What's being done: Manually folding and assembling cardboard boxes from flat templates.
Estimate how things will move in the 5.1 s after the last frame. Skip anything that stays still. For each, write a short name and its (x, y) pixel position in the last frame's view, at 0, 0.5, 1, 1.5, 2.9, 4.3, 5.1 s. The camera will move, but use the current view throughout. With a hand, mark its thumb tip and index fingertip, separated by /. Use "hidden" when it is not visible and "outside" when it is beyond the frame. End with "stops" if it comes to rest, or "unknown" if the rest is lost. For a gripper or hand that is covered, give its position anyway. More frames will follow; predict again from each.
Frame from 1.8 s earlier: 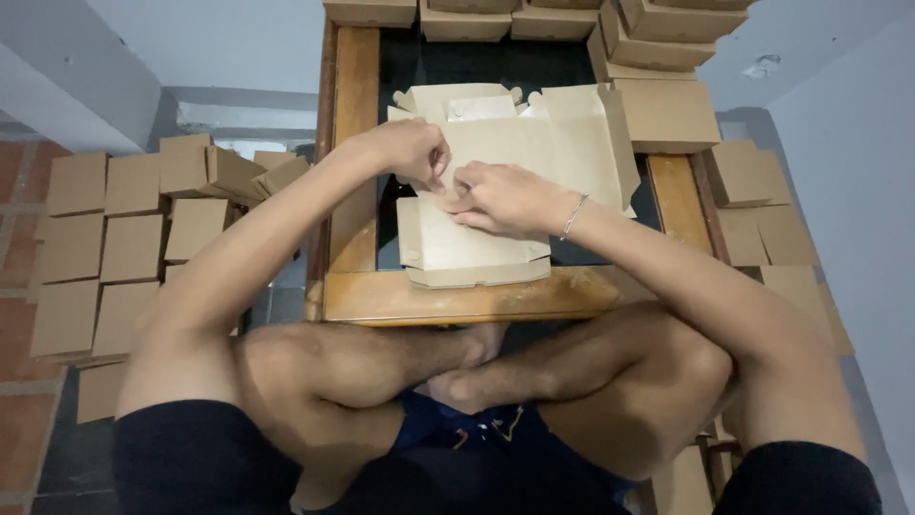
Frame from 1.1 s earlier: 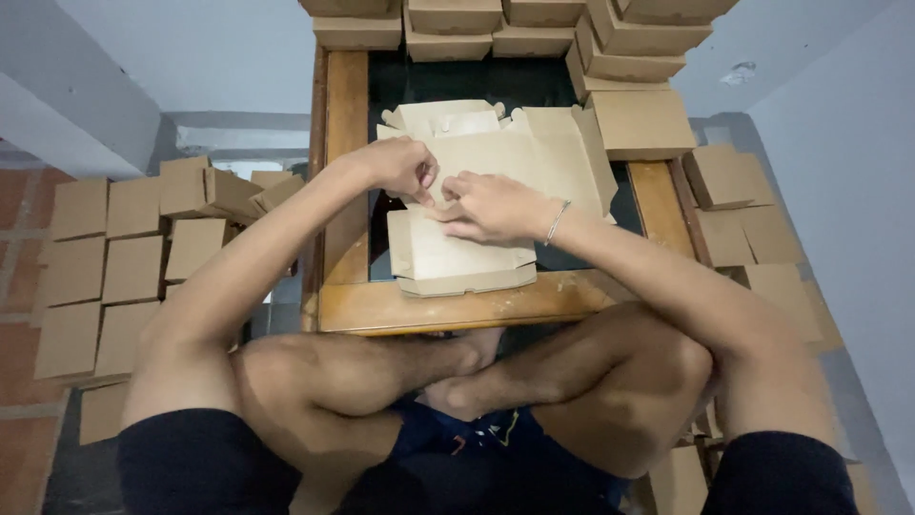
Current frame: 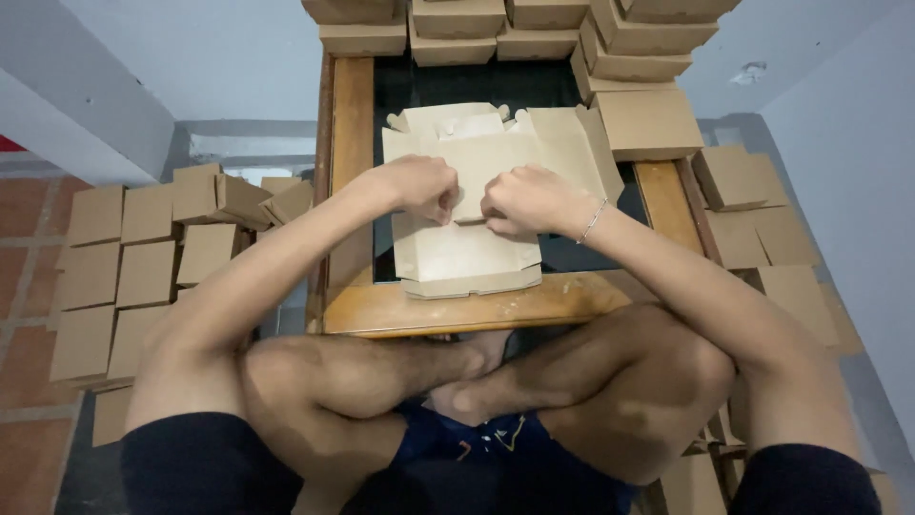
flat cardboard box template with creased flaps: (506, 170) (492, 171) (491, 169) (489, 170) (492, 168) (475, 169) (469, 179)
left hand: (441, 223)/(441, 214) (402, 216)/(412, 208) (437, 203)/(421, 214) (428, 206)/(419, 198) (438, 209)/(429, 194) (429, 197)/(426, 194) (453, 207)/(439, 192)
right hand: (493, 223)/(498, 216) (473, 227)/(485, 224) (483, 213)/(468, 208) (494, 211)/(480, 219) (476, 210)/(462, 216) (504, 258)/(487, 203) (492, 223)/(499, 217)

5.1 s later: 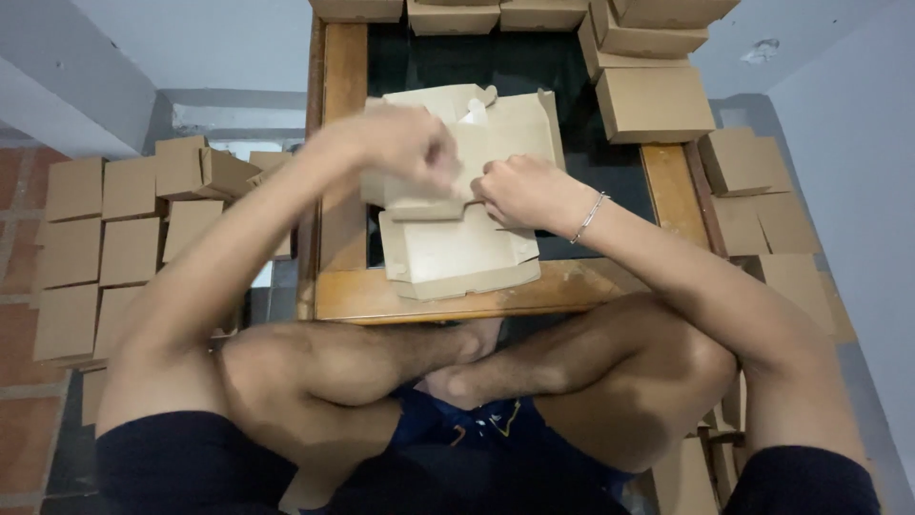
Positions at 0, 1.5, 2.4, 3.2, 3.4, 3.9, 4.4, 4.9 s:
flat cardboard box template with creased flaps: (465, 157) (531, 32) (430, 160) (433, 158) (433, 157) (433, 157) (428, 158) (413, 156)
stack of flat cardboard box templates: (449, 202) (415, 172) (464, 181) stops
left hand: (448, 187)/(434, 171) (355, 106)/(349, 107) (421, 87)/(426, 92) (447, 189)/(439, 182) (444, 190)/(435, 180) (445, 199)/(437, 184) (438, 205)/(433, 183) (424, 204)/(425, 197)
right hand: (489, 204)/(496, 198) (623, 38)/(619, 31) (452, 212)/(462, 208) (473, 199)/(452, 213) (479, 196)/(474, 212) (487, 193)/(479, 212) (536, 176)/(518, 185) (487, 246)/(486, 195)

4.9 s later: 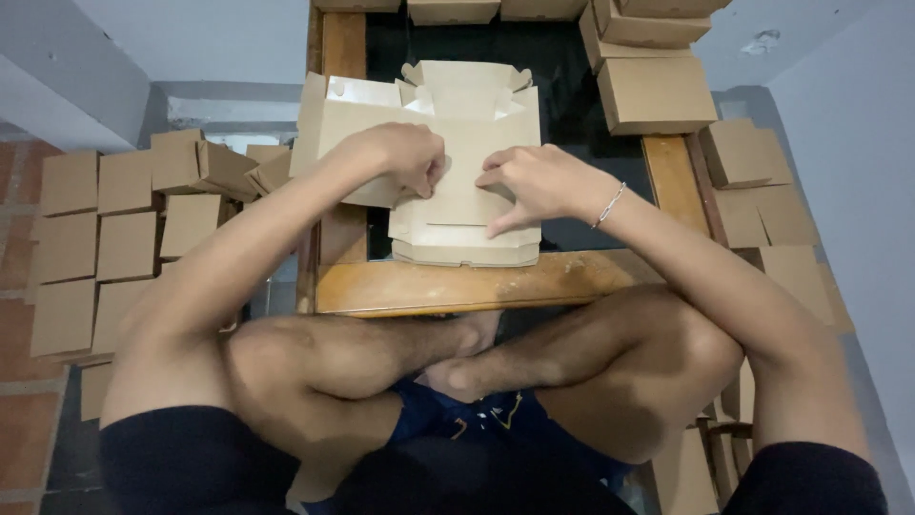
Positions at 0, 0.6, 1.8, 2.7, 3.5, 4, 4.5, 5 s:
flat cardboard box template with creased flaps: (412, 147) (412, 146) (409, 149) (406, 149) (390, 147) stops
left hand: (423, 196)/(424, 189) (447, 207)/(437, 193) (431, 175)/(416, 157) (479, 197)/(464, 163) (469, 203)/(464, 185) (464, 200)/(461, 200) (460, 200)/(465, 198) (460, 201)/(450, 199)
right hand: (486, 237)/(486, 186) (494, 181)/(496, 190) (465, 196)/(473, 191) (511, 229)/(507, 197) (497, 192)/(502, 190) (515, 208)/(514, 198) (504, 190)/(512, 196) (502, 192)/(512, 197)

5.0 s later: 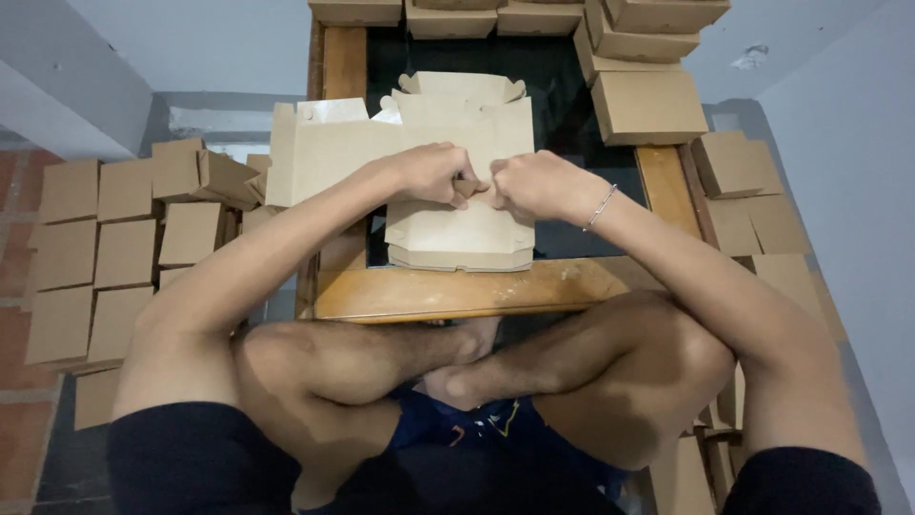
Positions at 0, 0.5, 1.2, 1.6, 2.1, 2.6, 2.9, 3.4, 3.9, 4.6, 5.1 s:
flat cardboard box template with creased flaps: (390, 154) (390, 154) (391, 156) (407, 131) (495, 20) (536, 79) (564, 138) (534, 147) (526, 149) (528, 156) (527, 163)
left hand: (461, 206)/(451, 205) (462, 203)/(452, 203) (442, 205)/(468, 182) (444, 117)/(453, 112) (542, 101)/(569, 62) (520, 202)/(578, 115) (471, 178)/(523, 150) (441, 222)/(461, 180) (436, 203)/(457, 169) (442, 181)/(448, 156) (427, 189)/(443, 156)
right hand: (502, 198)/(512, 203) (506, 200)/(520, 206) (522, 194)/(523, 208) (509, 216)/(492, 204) (519, 125)/(516, 86) (588, 66)/(591, 30) (578, 101)/(551, 84) (502, 159)/(481, 133) (493, 205)/(468, 196) (474, 199)/(444, 194) (451, 199)/(439, 205)

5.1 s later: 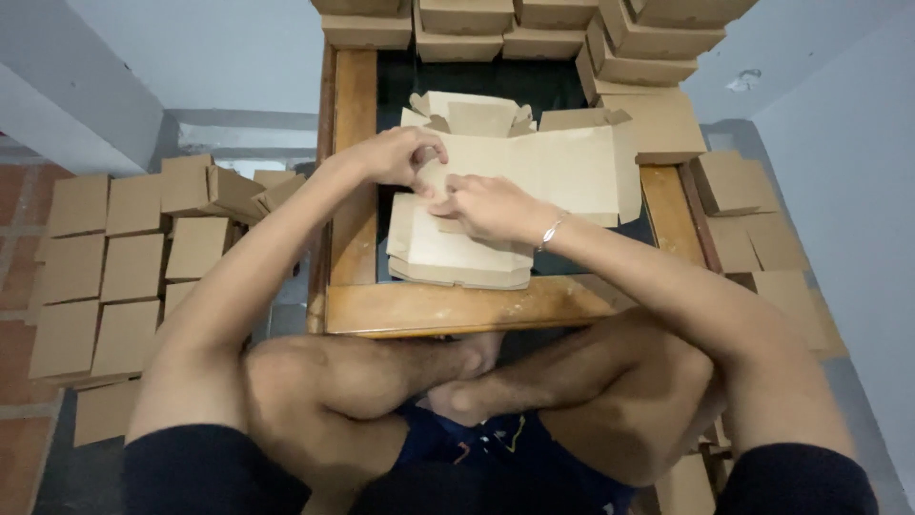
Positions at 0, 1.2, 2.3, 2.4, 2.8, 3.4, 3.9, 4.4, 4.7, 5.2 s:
flat cardboard box template with creased flaps: (523, 173) (511, 149) (499, 162) stops
left hand: (425, 198)/(441, 166) (430, 189)/(405, 80) (432, 231)/(420, 201) (433, 240)/(429, 201) (443, 215)/(426, 192) (435, 185)/(427, 177) (410, 184)/(401, 158) (433, 191)/(413, 131) (433, 190)/(422, 121) (452, 192)/(441, 103)
right hand: (449, 209)/(437, 215) (494, 239)/(465, 190) (472, 229)/(462, 202) (474, 228)/(462, 202) (472, 203)/(473, 204) (486, 204)/(468, 203) (488, 207)/(468, 198) (480, 202)/(480, 195) (485, 208)/(473, 198) (486, 204)/(457, 192)

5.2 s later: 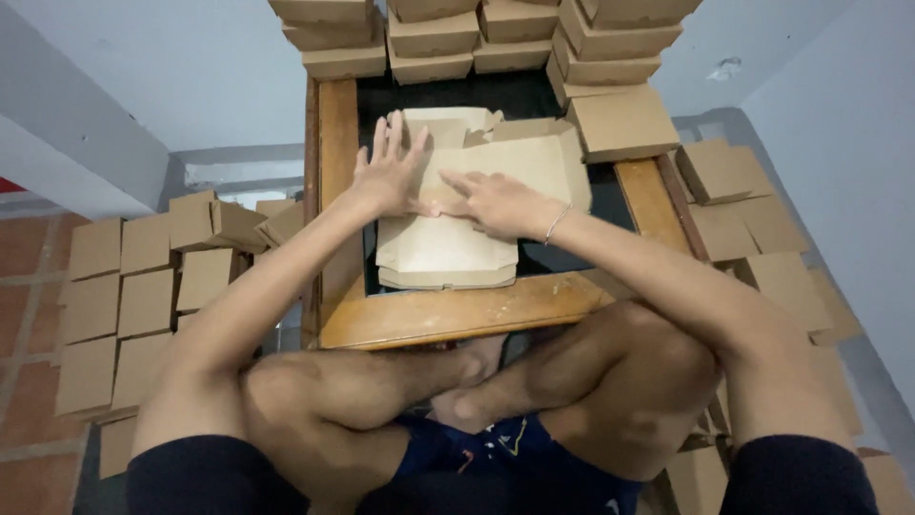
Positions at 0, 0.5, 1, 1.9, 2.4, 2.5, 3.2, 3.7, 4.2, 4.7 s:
flat cardboard box template with creased flaps: (489, 177) (487, 177) (486, 174) (450, 178) (451, 177) (450, 177) (451, 176) (452, 176) (449, 180) (405, 183)
left hand: (443, 213)/(425, 129) (429, 217)/(414, 128) (449, 214)/(449, 183) (444, 191)/(430, 209) (446, 221)/(443, 208) (443, 213)/(442, 207) (443, 210)/(437, 201) (437, 219)/(432, 202) (465, 227)/(459, 209) (410, 226)/(406, 215)
right hand: (477, 221)/(448, 212) (490, 208)/(475, 214) (481, 215)/(484, 202) (463, 219)/(484, 218) (464, 223)/(466, 199) (460, 222)/(459, 206) (479, 219)/(451, 226) (485, 211)/(466, 227) (492, 248)/(489, 220) (487, 241)/(484, 218)

